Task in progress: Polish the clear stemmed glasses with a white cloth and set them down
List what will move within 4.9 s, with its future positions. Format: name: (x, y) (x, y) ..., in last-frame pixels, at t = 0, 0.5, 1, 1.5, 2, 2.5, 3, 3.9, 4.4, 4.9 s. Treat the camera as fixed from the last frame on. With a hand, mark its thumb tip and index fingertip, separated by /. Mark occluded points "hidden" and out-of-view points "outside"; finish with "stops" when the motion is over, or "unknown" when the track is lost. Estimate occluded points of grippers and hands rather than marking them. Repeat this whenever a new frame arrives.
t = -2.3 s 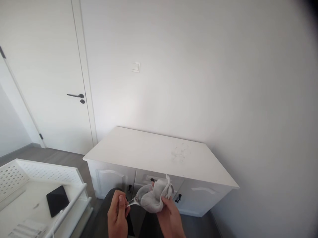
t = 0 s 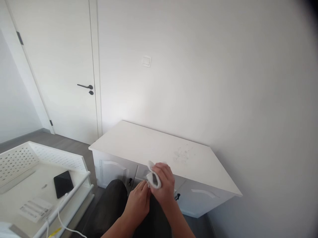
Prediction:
clear stemmed glass: (151, 182) (150, 187) (147, 188) (144, 189) (141, 190) (141, 191) (139, 190) (152, 183) (153, 179) (142, 180)
white cloth: (154, 177) (151, 177) (155, 173) (145, 177) (143, 212) (144, 210) (150, 196) (161, 195) (163, 193) (166, 188)
left hand: (152, 190)/(153, 194) (151, 188)/(147, 202) (154, 194)/(154, 201) (149, 188)/(147, 191) (146, 191)/(148, 179) (149, 186)/(148, 184) (134, 180)/(132, 178) (145, 170)/(143, 170) (150, 167)/(148, 169) (144, 177)/(144, 176)
right hand: (152, 175)/(152, 170) (156, 173)/(154, 168) (149, 178)/(158, 165) (143, 179)/(149, 172) (133, 207)/(133, 191) (134, 207)/(131, 187) (158, 184)/(151, 180) (160, 182)/(157, 188) (163, 180)/(159, 184) (162, 191)/(162, 181)

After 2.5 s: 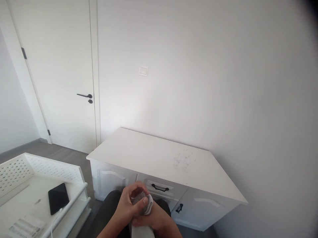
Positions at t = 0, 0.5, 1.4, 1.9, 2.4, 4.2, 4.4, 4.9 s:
clear stemmed glass: (141, 202) (138, 200) (151, 193) (153, 189) (141, 190) hidden hidden hidden
white cloth: (144, 223) (150, 207) (161, 206) (164, 203) (167, 197) (165, 168) stops
left hand: (149, 196)/(148, 194) (133, 190)/(131, 188) (144, 179)/(143, 179) (149, 176)/(148, 178) (143, 186)/(143, 185) unknown
right hand: (133, 220)/(130, 197) (158, 193)/(151, 190) (160, 191)/(157, 198) (163, 189)/(160, 193) (163, 201)/(162, 190) (162, 161)/(164, 159) (160, 164)/(161, 163) (160, 163)/(162, 163)

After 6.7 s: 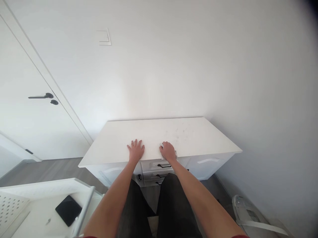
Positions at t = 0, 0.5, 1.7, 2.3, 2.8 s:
black smartphone: (69, 210) (69, 210) (69, 210) (54, 218) (45, 217)
left hand: (144, 147)/(141, 141) (144, 147)/(141, 141) (138, 153)/(137, 151) (65, 206)/(57, 210) (61, 206)/(61, 207)

